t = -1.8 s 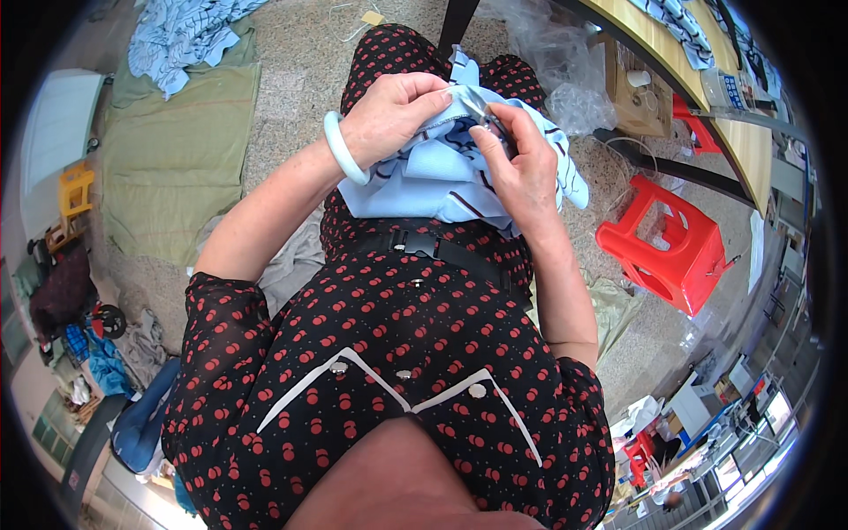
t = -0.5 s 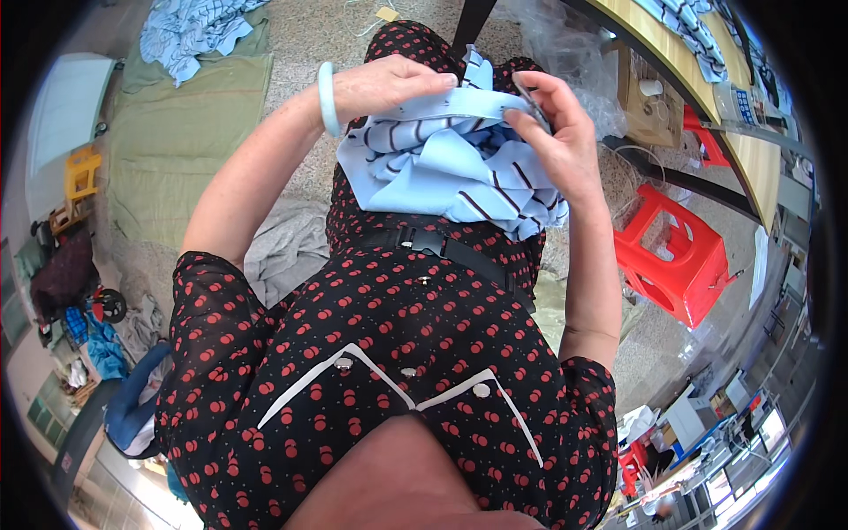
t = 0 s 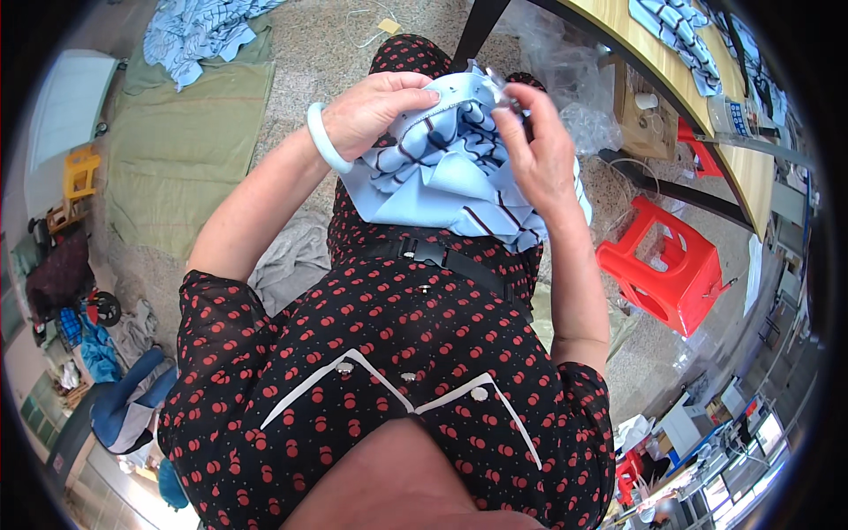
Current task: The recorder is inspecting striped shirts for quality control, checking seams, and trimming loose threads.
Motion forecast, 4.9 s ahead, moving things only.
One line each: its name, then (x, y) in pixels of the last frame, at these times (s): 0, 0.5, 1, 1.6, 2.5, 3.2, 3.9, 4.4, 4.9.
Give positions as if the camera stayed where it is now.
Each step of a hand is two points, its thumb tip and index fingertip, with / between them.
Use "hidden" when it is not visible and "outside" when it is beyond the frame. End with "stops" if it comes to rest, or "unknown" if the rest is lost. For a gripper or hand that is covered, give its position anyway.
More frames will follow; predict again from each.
light blue striped shirt: (453, 170) (454, 174) (453, 179) (427, 167) (441, 171) (438, 163) (437, 164) (440, 162) (490, 144)
small metal thread snips: (501, 94) (487, 111) (485, 90) (461, 76) (453, 104) (460, 69) (424, 90) (428, 88) (641, 86)
left hand: (441, 100)/(452, 105) (455, 103)/(465, 110) (454, 116)/(457, 127) (406, 103)/(418, 111) (426, 106)/(439, 111) (402, 107)/(410, 115) (408, 98)/(419, 106) (396, 105)/(404, 112) (350, 70)/(360, 57)
right hand: (502, 113)/(513, 90) (482, 124)/(492, 106) (481, 114)/(490, 81) (473, 94)/(488, 67) (458, 117)/(464, 96) (451, 89)/(456, 57) (441, 113)/(449, 86) (429, 110)/(436, 85) (685, 100)/(687, 86)

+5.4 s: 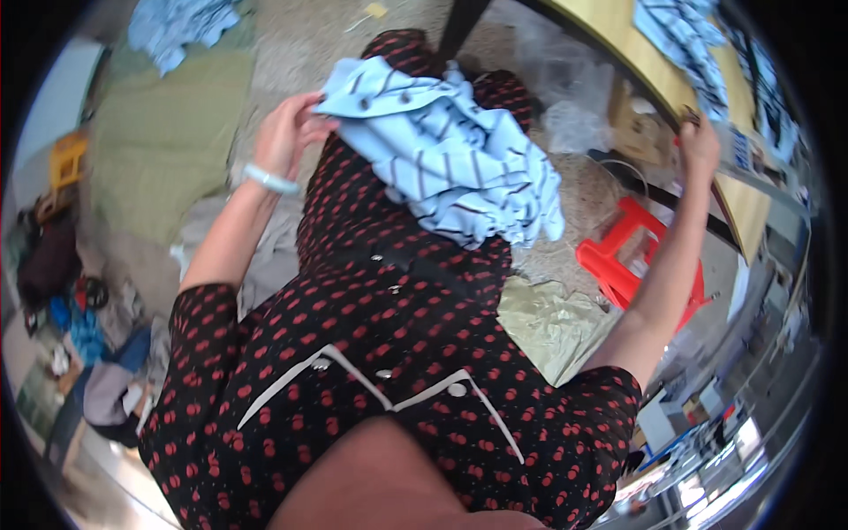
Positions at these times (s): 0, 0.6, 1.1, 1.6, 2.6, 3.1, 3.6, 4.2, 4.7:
light blue striped shirt: (444, 152) (427, 155) (428, 156) (413, 157) (425, 149) (429, 149) stops
left hand: (305, 100)/(321, 95) (336, 115)/(336, 119) (352, 133)/(357, 134) (368, 121)/(380, 125) (385, 135)/(388, 139) (379, 138)/(383, 141) (387, 150)/(373, 154) (376, 148)/(367, 151) (367, 144)/(359, 156)
right hand: (690, 123)/(697, 113) (448, 139)/(450, 133) (443, 159)/(453, 159) (380, 207)/(375, 200) (396, 155)/(389, 146) (396, 149)/(389, 136) (395, 146)/(388, 136) (393, 149)/(386, 138) (382, 151)/(379, 143)

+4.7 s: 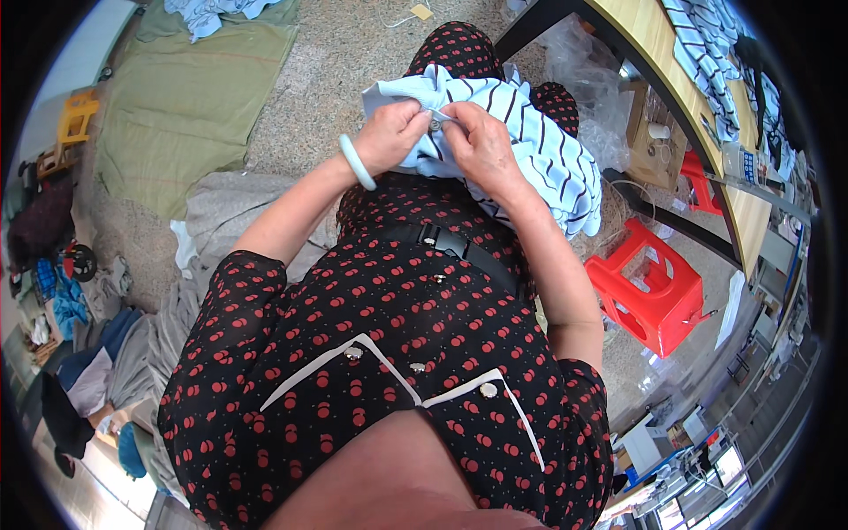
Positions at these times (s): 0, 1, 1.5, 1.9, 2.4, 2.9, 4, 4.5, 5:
light blue striped shirt: (498, 135) (476, 133) (541, 163) (472, 159) (464, 143) (469, 141) (481, 145) stops
left hand: (431, 117)/(417, 129) (362, 47)/(390, 43) (353, 65)/(380, 64) (383, 112)/(389, 118) (362, 115)/(364, 123) (376, 101)/(372, 96) (426, 124)/(421, 123) stops
right hand: (448, 124)/(445, 117) (522, 161)/(528, 160) (683, 239)/(684, 233) (578, 175)/(584, 159) (425, 139)/(429, 119) (417, 168)/(420, 159) (436, 143)/(434, 138) (437, 136)/(438, 127) (440, 132)/(440, 119)

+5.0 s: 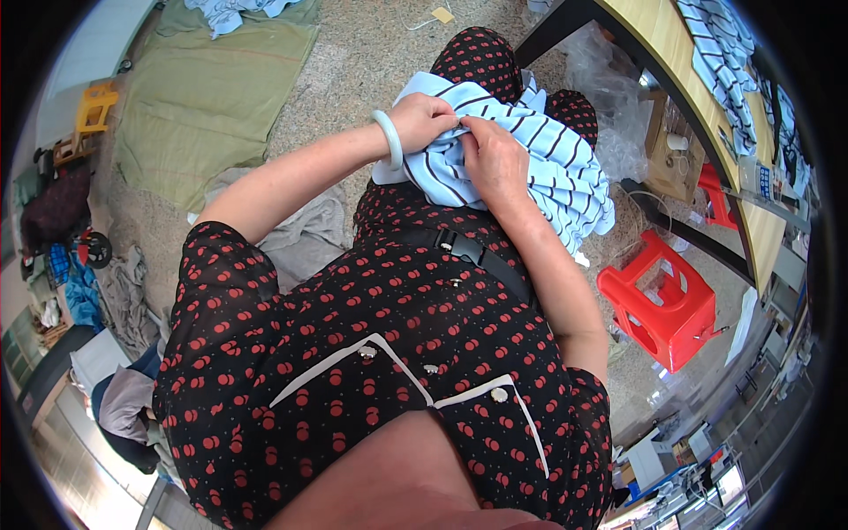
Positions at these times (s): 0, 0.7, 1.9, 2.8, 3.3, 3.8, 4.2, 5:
left hand: (456, 124)/(451, 130) (449, 129)/(444, 124) (436, 143)/(427, 141) (480, 142)/(473, 133) (479, 153)/(463, 142) (489, 140)/(474, 143) (490, 136)/(480, 144) (478, 140)/(469, 137)
right hand: (468, 136)/(468, 124) (471, 138)/(470, 137) (496, 166)/(497, 159) (490, 161)/(489, 154) (490, 158)/(487, 151) (494, 156)/(493, 147) (497, 150)/(498, 136) (500, 146)/(497, 138)

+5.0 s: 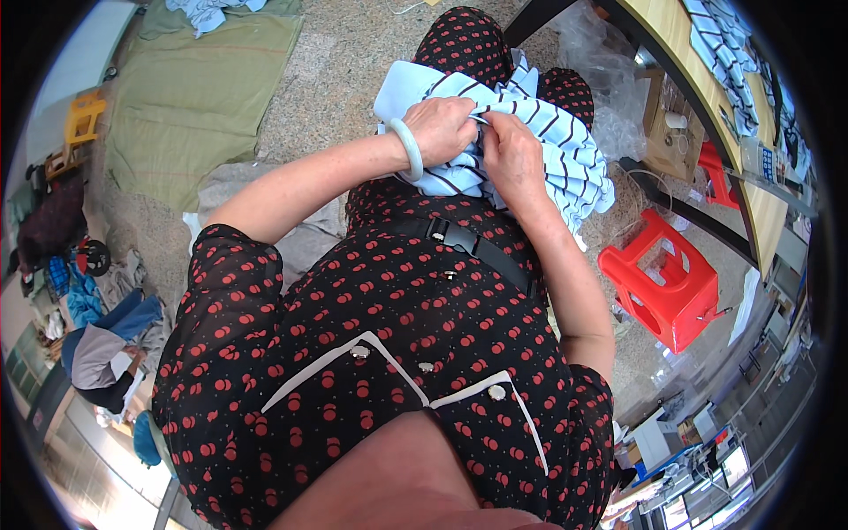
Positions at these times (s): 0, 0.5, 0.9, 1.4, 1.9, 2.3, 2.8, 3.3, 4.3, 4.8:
left hand: (468, 123)/(459, 120) (463, 121)/(456, 120) (452, 134)/(444, 134) (432, 143)/(420, 142) (472, 148)/(463, 134) (483, 133)/(477, 130) (486, 127)/(483, 131) (488, 137)/(473, 126) (470, 130)/(463, 123) (433, 118)/(422, 115)
right hand: (491, 129)/(488, 120) (488, 130)/(485, 120) (476, 141)/(473, 133) (486, 160)/(486, 150) (480, 160)/(480, 152) (496, 151)/(491, 138) (496, 142)/(497, 126) (502, 138)/(502, 130) (496, 132)/(494, 124) (455, 125)/(453, 112)

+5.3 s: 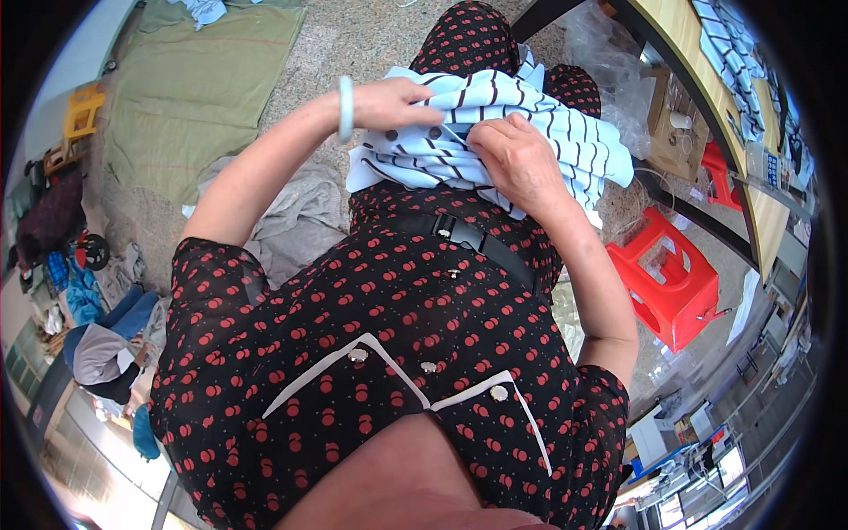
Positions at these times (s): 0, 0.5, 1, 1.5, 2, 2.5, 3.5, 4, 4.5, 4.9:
left hand: (436, 127)/(423, 126) (473, 132)/(472, 116) (483, 126)/(482, 120) (484, 123)/(476, 128) (488, 139)/(472, 126) (484, 132)/(470, 123) (480, 135)/(470, 131) (477, 138)/(470, 132) (471, 138)/(467, 131) (476, 133)/(475, 129)
right hand: (483, 149)/(479, 143) (493, 144)/(487, 134) (503, 140)/(494, 130) (503, 136)/(500, 127) (504, 135)/(496, 125) (506, 136)/(498, 125) (505, 133)/(499, 123) (505, 139)/(501, 132) (500, 135)/(499, 126) (500, 131)/(507, 116)

